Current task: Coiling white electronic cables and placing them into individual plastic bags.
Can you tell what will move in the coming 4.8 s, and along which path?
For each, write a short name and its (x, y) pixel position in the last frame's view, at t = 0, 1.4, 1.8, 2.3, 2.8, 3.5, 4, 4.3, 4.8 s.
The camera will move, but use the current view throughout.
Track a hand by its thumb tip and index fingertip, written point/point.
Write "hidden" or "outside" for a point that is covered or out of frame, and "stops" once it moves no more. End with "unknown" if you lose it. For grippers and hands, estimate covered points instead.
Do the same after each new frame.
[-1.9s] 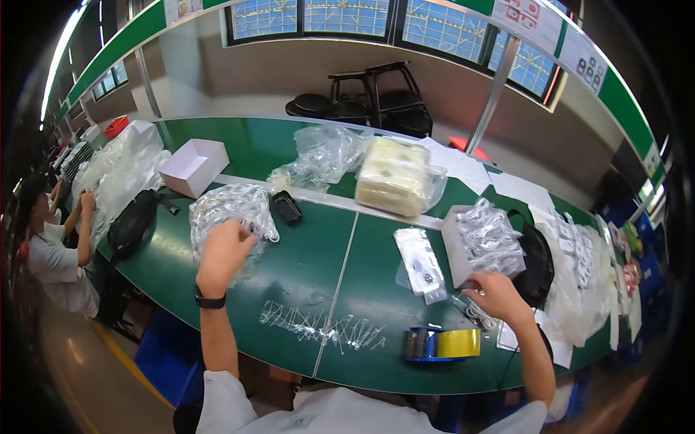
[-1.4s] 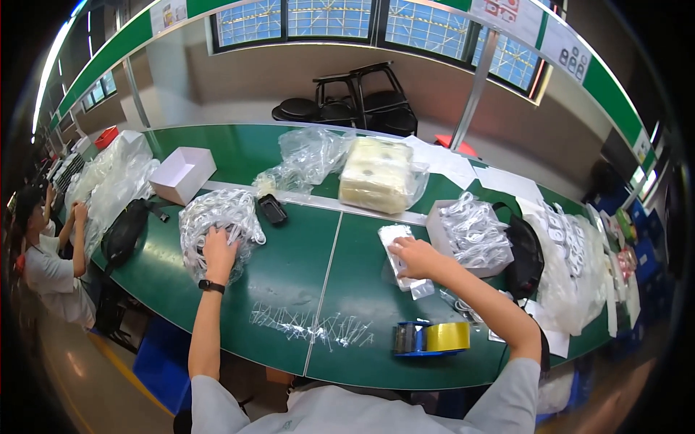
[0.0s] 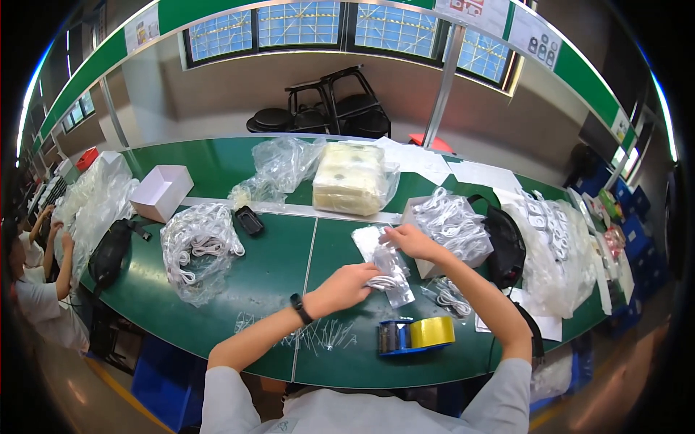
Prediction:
coiled white cable: (381, 282) (257, 240) (265, 249) (291, 262) (297, 223) (289, 259) (297, 282) (291, 289) (288, 298)
small clear plastic bag: (389, 258) (294, 260) (294, 259) (295, 285) (302, 270) (269, 310) (264, 310) (270, 315) (275, 307)
left hand: (371, 289)/(384, 276) (280, 239)/(286, 235) (288, 248)/(290, 245) (308, 270)/(311, 261) (291, 265)/(292, 262) (272, 292)/(265, 295) (257, 285)/(255, 295) (265, 289)/(263, 295) (272, 290)/(267, 298)
right hand: (384, 229)/(380, 241) (317, 279)/(291, 255) (318, 280)/(300, 255) (293, 274)/(288, 256) (303, 217)/(291, 207) (273, 277)/(279, 278) (277, 301)/(275, 289) (278, 310)/(277, 300) (280, 322)/(276, 315)

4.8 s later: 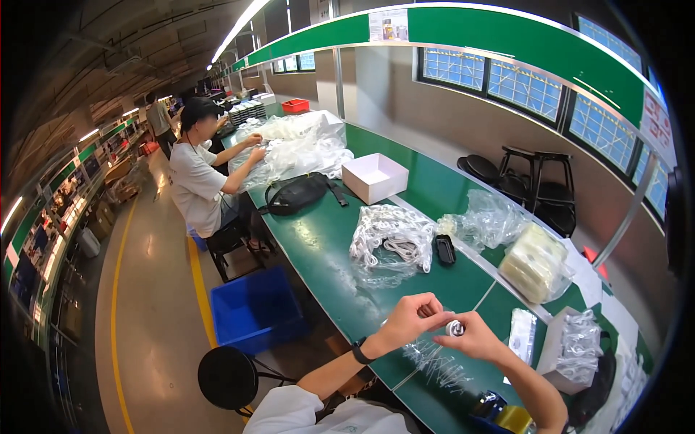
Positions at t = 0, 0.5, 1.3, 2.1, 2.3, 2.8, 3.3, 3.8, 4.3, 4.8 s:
coiled white cable: (455, 328) (463, 341) (465, 357) (485, 341) (485, 338) (485, 328) (517, 305) (504, 295) (490, 304) (471, 309)
small clear plastic bag: (440, 329) (452, 327) hidden (471, 323) (469, 325) (456, 329) (461, 319) (466, 321) (461, 321) (454, 320)
left hand: (448, 315)/(438, 318) (452, 347)/(465, 338) (460, 355)/(465, 347) (467, 343)/(472, 345) (465, 339)/(469, 342) (460, 340)/(463, 330) (457, 325)/(459, 327) (454, 332)/(456, 328) (456, 331)/(460, 314) (457, 322)/(457, 307)
right hand: (436, 341)/(435, 334) (452, 346)/(449, 336) (453, 372)/(451, 360) (464, 352)/(464, 344) (467, 348)/(468, 343) (469, 333)/(470, 329) (508, 303)/(504, 301) (505, 296)/(504, 283) (493, 297)/(493, 293) (476, 302)/(478, 292)

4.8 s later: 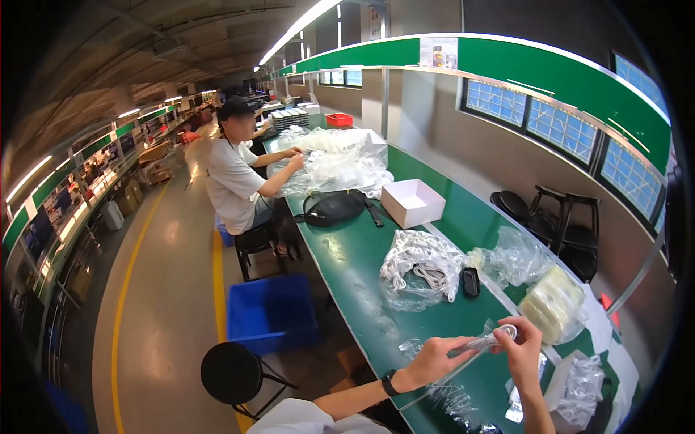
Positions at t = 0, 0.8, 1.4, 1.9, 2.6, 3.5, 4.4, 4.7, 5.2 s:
coiled white cable: (489, 340) (477, 344) (446, 375) (445, 385) (459, 379) (464, 370) (468, 367) (480, 371) (491, 378)
small clear plastic bag: (471, 348) (465, 355) (442, 381) (444, 387) (462, 374) (472, 360) (472, 362) (482, 368) (491, 377)
left hand: (474, 351)/(476, 337) (470, 347)/(478, 337) (458, 363)/(470, 357) (451, 380)/(463, 366) (459, 388)/(468, 380) (447, 371)/(458, 366) (447, 369)/(457, 366) (450, 378)/(454, 376) (458, 389)/(460, 389)
right hand: (494, 333)/(498, 324) (490, 337)/(496, 331) (463, 373)/(470, 356) (465, 369)/(468, 369) (486, 348)/(489, 353) (504, 334)/(507, 329) (484, 362)/(489, 361) (496, 365)/(501, 362) (510, 368)/(512, 369)

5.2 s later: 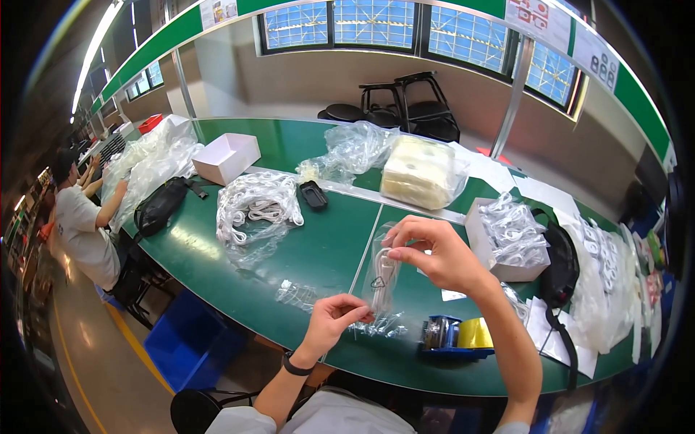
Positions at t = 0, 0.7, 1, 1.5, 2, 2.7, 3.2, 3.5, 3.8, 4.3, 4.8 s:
coiled white cable: (382, 278) (496, 280) (512, 308) (493, 299) (499, 301) stops
small clear plastic bag: (382, 276) (496, 277) (513, 306) (492, 297) (498, 300) stops
coiled white cable: hidden hidden hidden hidden hidden (275, 245) (315, 256) (422, 273) (414, 259) (399, 233) (352, 221)
small clear plastic bag: hidden hidden hidden hidden (437, 248) (439, 248) (436, 241) (441, 241) (440, 240) (483, 206) (368, 241)
left hand: (362, 308)/(365, 306) (329, 296)/(331, 298) (295, 292)/(298, 296) (255, 261)/(255, 258) (235, 244)/(237, 239) (281, 242)/(280, 231) (342, 260)/(333, 257) (419, 270)/(425, 261) (432, 267)/(435, 261) (415, 235)/(414, 228) (375, 212)/(383, 214)
right hand: (393, 255)/(399, 255) (509, 265)/(511, 262) (526, 286)/(523, 285) (506, 292)/(505, 286) (450, 266)/(448, 256) (458, 239)/(455, 240) (461, 221)/(463, 224) (452, 227)/(456, 230) (451, 229)/(454, 231) (481, 185)/(482, 182) (394, 230)/(391, 220)

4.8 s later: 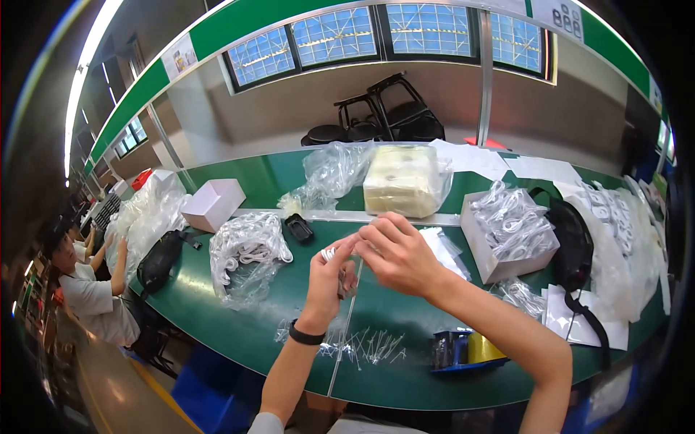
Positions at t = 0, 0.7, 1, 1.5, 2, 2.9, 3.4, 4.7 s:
coiled white cable: (329, 254) (329, 263) (323, 261) (352, 259) (341, 223) (374, 215) (370, 217) (378, 222)
small clear plastic bag: (350, 271) (368, 284) (358, 258) (352, 251) (347, 245) (354, 257) (350, 257) (351, 274)
left hand: (350, 241)/(362, 240) (351, 250)/(354, 250) (351, 250)/(352, 251) (358, 259)/(357, 251) (341, 242)/(337, 239) (342, 247)/(343, 244) (350, 251)/(341, 236) (341, 237)/(356, 247)
right hand: (373, 256)/(367, 247) (358, 244)/(365, 236) (365, 235)/(367, 234) (347, 269)/(358, 260) (352, 210)/(360, 213) (385, 191)/(387, 189) (379, 189)/(380, 191) (374, 185)/(374, 194)

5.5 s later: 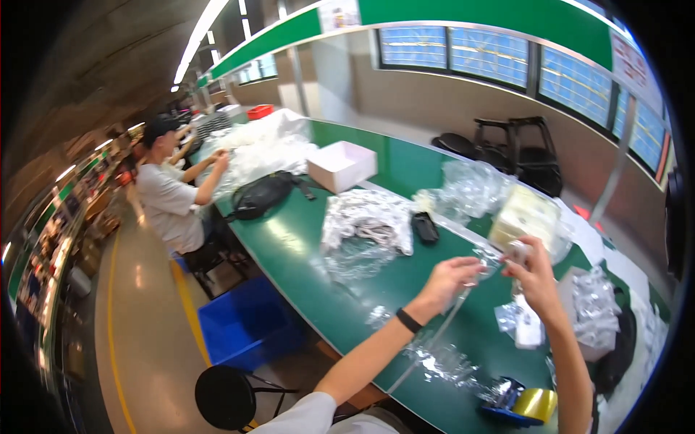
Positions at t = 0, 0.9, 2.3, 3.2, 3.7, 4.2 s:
coiled white cable: (513, 255) (503, 268) (513, 277) (509, 288) (495, 292) (485, 301)
small clear plastic bag: (478, 271) (485, 280) (481, 309) (497, 297) (483, 312) (478, 313)
left hand: (478, 266)/(481, 262) (484, 272)/(482, 266) (494, 292)/(497, 280) (496, 297)/(501, 287) (496, 292)/(501, 286) (493, 289)/(498, 281)
right hand: (513, 267)/(517, 240) (508, 274)/(508, 265) (506, 284)/(518, 273) (508, 291)/(518, 282) (507, 274)/(510, 263) (502, 279)/(500, 281)

